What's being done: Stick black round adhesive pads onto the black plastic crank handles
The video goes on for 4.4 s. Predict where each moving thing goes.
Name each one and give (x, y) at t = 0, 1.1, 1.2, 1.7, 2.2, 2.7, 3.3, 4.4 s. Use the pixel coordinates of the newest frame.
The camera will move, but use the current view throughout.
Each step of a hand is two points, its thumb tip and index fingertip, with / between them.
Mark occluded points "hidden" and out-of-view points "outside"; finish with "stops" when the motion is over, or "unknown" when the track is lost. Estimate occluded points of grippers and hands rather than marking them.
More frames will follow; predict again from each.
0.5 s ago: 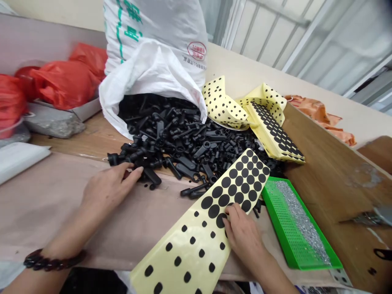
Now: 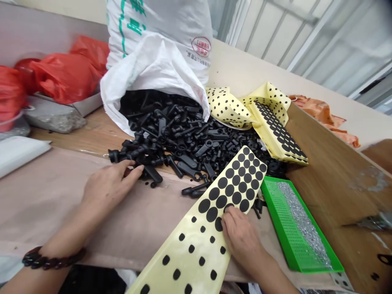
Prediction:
black plastic crank handle: (151, 172) (151, 172) (151, 172) (148, 177) (169, 200) (195, 220) stops
black round adhesive pad: (220, 224) hidden hidden (225, 240) (219, 222) (211, 217) (207, 219) (204, 220)
left hand: (141, 167)/(136, 167) (139, 168)/(134, 166) (141, 166)/(133, 165) (147, 165)/(140, 170) (171, 199)/(178, 190) (195, 214)/(207, 209) (196, 215)/(210, 217) (201, 218)/(204, 215)
right hand: (227, 219)/(224, 227) (226, 234)/(219, 241) (226, 236)/(218, 242) (233, 242)/(237, 246) (228, 223)/(231, 227) (219, 218)/(224, 223) (215, 220)/(220, 224) (218, 214)/(212, 220)

